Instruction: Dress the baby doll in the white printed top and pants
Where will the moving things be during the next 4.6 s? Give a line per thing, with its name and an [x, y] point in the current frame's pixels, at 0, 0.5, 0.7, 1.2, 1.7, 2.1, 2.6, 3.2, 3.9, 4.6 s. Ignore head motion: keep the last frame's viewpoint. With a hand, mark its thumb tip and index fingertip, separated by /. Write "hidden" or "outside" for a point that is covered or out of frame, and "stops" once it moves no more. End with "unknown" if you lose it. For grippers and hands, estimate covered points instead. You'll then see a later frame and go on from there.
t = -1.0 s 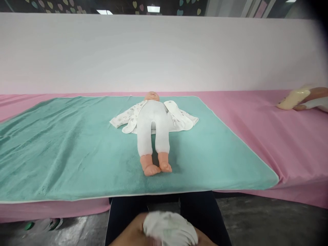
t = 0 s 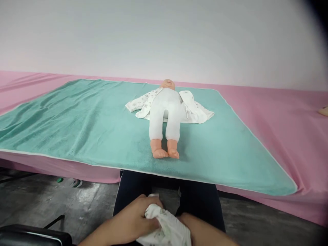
white printed baby pants: [167, 228] [162, 163] [158, 171] [159, 172] [171, 170] [180, 168] [181, 165] [166, 166] [157, 138] [152, 145]
left hand: [160, 225]/[160, 223] [175, 179]/[167, 133] [178, 162]/[172, 127] [168, 157]/[170, 145] [183, 157]/[179, 140] [183, 152]/[177, 138] [190, 158]/[183, 136] [171, 143]/[179, 133] [146, 104]/[144, 103] [151, 110]/[152, 106]
right hand: outside/[167, 236] [165, 150]/[166, 147] [163, 140]/[162, 138] [179, 147]/[180, 144] [183, 146]/[183, 148] [184, 144]/[178, 140] [182, 149]/[181, 142] [184, 147]/[180, 136] [189, 140]/[182, 137] [154, 128]/[158, 128]

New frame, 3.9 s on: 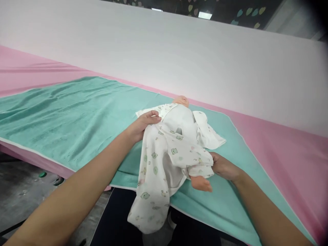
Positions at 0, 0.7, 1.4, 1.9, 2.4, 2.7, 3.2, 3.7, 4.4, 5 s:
white printed baby pants: [167, 161] [162, 170] [166, 165] [168, 168] [180, 165] [183, 172] [178, 169] [186, 169] [186, 161] [179, 163]
left hand: [163, 121]/[160, 118] [168, 129]/[170, 124] [170, 125]/[168, 131] [173, 134]/[168, 134] [177, 152]/[181, 147] [173, 130]/[178, 133] [172, 130]/[176, 136] [172, 131]/[180, 134] [176, 137]/[185, 135] [180, 137]/[186, 137]
right hand: [202, 170]/[193, 163] [168, 151]/[170, 149] [174, 147]/[165, 142] [179, 149]/[167, 143] [188, 147]/[172, 140] [178, 157]/[167, 146] [179, 157]/[169, 146] [183, 154]/[170, 147] [185, 142]/[173, 135] [182, 162]/[169, 151]

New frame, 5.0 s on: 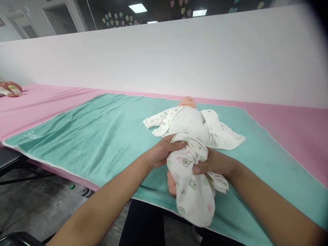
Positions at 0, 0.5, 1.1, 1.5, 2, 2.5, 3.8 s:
white printed baby pants: [191, 171] [193, 163] [191, 164] [194, 163] [198, 164] [196, 165] [193, 184]
baby doll with white cloth body: [188, 124] [188, 124] [188, 124] [188, 124] [188, 124] [188, 124] [187, 131]
left hand: [188, 143]/[195, 141] [185, 141]/[193, 138] [188, 141]/[195, 136] [187, 139]/[192, 137] [196, 166]/[189, 132] [181, 151]/[184, 143] [173, 194]/[172, 168]
right hand: [194, 170]/[179, 158] [199, 152]/[180, 145] [196, 166]/[182, 153] [199, 168]/[194, 166] [185, 151]/[183, 143] [190, 162]/[181, 143] [187, 185]/[184, 176]

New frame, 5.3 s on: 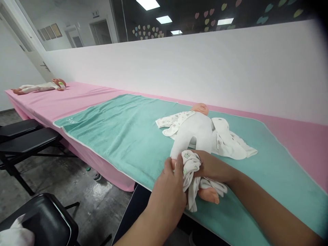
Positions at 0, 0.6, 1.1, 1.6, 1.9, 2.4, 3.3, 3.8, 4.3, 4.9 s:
white printed baby pants: [194, 174] [194, 178] [193, 175] [192, 173] [189, 172] [189, 171] [190, 169] [188, 173] stops
left hand: [175, 187]/[180, 156] [178, 187]/[178, 157] [186, 178]/[178, 159] [187, 175]/[180, 162] [178, 165]/[179, 157] [176, 172]/[175, 160] [186, 171]/[183, 160] [187, 173]/[183, 162] [181, 177]/[177, 181] [190, 179]/[181, 178]
right hand: [189, 176]/[180, 160] [192, 178]/[183, 163] [192, 178]/[182, 162] [193, 179]/[182, 163] [189, 163]/[180, 158] [190, 160]/[180, 155] [192, 174]/[182, 161] [193, 177]/[183, 165] [191, 177]/[184, 166] [192, 174]/[187, 166]

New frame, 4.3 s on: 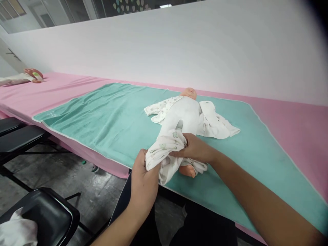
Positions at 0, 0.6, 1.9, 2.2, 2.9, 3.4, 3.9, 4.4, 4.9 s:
white printed baby pants: [169, 154] [171, 154] [170, 158] [170, 154] [175, 150] [175, 150] [175, 150] [174, 159] [180, 149]
baby doll with white cloth body: [182, 119] [182, 119] [182, 119] [181, 118] [176, 117] stops
left hand: [161, 156]/[158, 160] [169, 157]/[162, 157] [163, 162]/[159, 147] [167, 158]/[162, 144] [152, 125]/[158, 120] [166, 119]/[170, 119] [169, 129]/[173, 131] [159, 151]/[164, 150] [164, 128]/[165, 129]
right hand: [170, 156]/[166, 147] [173, 153]/[169, 147] [170, 163]/[167, 156] [168, 156]/[166, 149] [177, 130]/[176, 113] unknown

